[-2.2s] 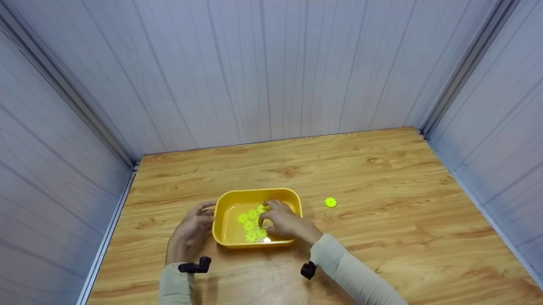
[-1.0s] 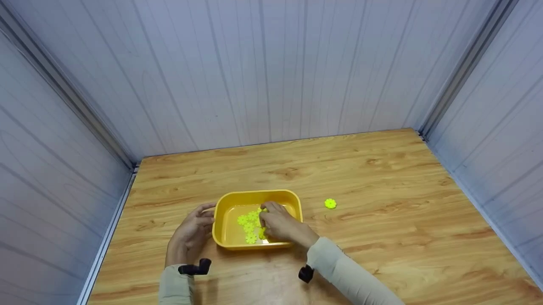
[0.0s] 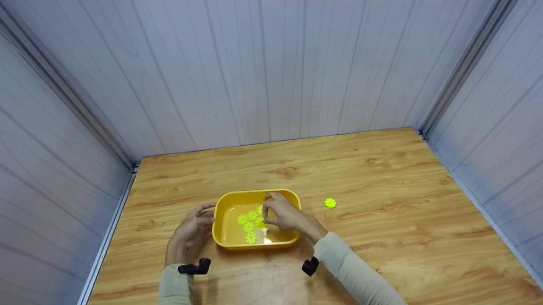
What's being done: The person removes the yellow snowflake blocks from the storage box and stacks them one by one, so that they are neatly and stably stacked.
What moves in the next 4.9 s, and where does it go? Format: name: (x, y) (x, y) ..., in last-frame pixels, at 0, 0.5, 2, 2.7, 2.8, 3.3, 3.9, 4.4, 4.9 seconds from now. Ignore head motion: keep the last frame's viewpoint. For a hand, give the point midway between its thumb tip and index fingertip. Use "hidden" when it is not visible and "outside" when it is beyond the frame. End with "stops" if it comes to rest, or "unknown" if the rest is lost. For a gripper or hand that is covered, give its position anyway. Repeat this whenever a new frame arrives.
yellow snowflake block: (262, 224) (266, 216) (297, 199) (313, 199) (316, 199) (327, 201) stops
right hand: (262, 219) (266, 210) (300, 195) (315, 194) (318, 195) (328, 197) stops

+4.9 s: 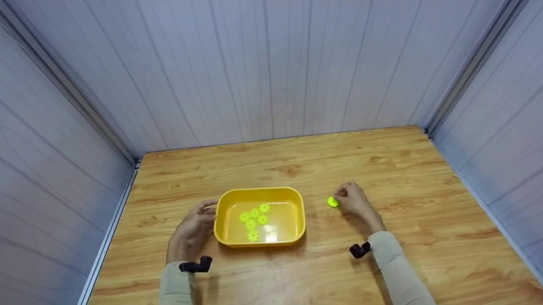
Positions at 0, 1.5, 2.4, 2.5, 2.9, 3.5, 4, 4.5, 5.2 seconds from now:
right hand: (332, 195) (287, 192) (264, 210) (264, 211) (261, 214) (260, 219) (263, 220) (261, 220) (263, 210)

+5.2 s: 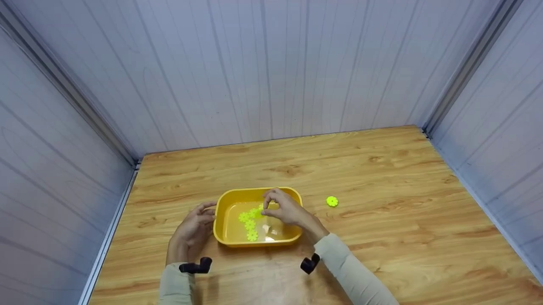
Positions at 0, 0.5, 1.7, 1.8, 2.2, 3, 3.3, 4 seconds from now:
yellow snowflake block: (260, 213) (268, 204) (294, 192) (296, 192) (306, 191) (326, 192) (330, 194) (332, 200)
right hand: (261, 209) (269, 201) (297, 188) (299, 188) (308, 188) (329, 190) (331, 191) (334, 197)

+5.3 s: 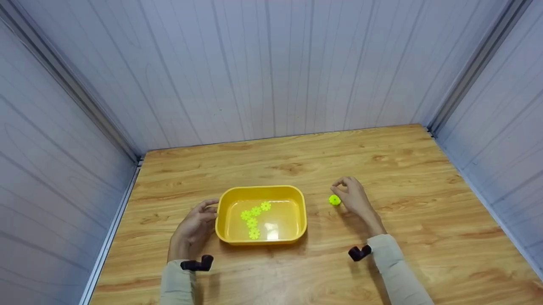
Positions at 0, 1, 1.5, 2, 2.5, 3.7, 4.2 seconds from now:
right hand: (329, 185) (289, 193) (271, 202) (260, 213) (253, 223) (249, 232) (253, 231)

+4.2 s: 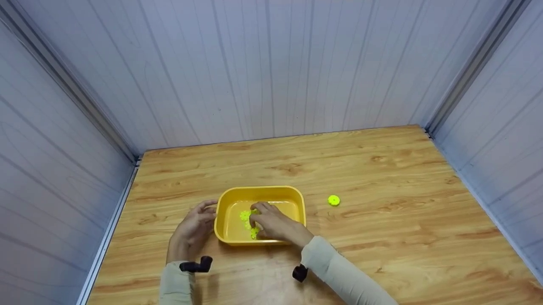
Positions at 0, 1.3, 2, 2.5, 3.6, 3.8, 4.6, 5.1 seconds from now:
yellow snowflake block: (255, 232) (264, 206) (281, 201) (298, 195) (322, 194) (325, 194) (333, 198) (333, 198)
right hand: (252, 231) (267, 205) (282, 197) (299, 191) (323, 190) (327, 190) (334, 193) (335, 193)

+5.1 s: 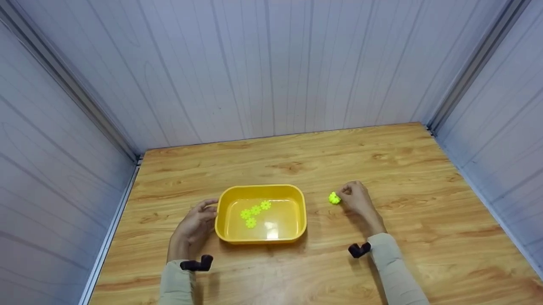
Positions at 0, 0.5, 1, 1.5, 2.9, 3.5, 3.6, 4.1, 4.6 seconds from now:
right hand: (336, 191) (337, 191) (334, 184) (317, 180) (267, 202) (256, 213) (255, 214) (250, 219) (249, 220)

